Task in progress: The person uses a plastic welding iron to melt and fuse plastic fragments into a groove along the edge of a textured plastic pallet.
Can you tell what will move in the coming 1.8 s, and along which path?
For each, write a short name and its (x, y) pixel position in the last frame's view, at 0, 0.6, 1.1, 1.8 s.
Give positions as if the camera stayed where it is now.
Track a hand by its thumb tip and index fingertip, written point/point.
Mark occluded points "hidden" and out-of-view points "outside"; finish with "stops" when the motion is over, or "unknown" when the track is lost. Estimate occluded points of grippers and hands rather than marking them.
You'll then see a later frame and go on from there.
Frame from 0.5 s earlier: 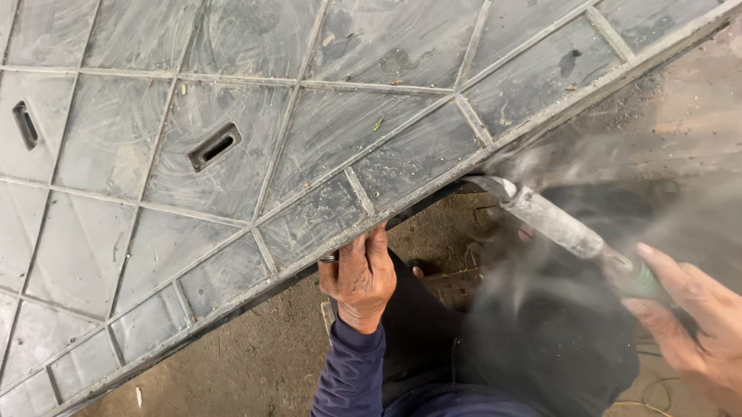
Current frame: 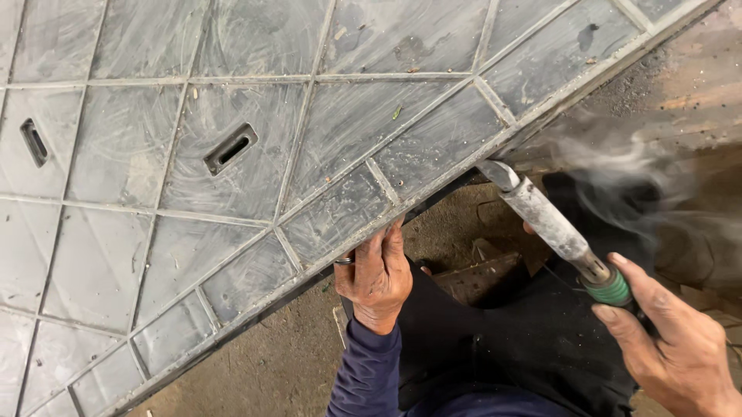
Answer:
plastic welding iron with green handle: (563, 240) (647, 244) outside (613, 186)
left hand: (397, 220)/(382, 211) (493, 189)/(489, 175) (519, 178)/(539, 159) (389, 172)/(379, 174)
right hand: (600, 308)/(620, 258) (683, 328)/(701, 281) (727, 253)/(736, 208) (701, 232)/(698, 177)

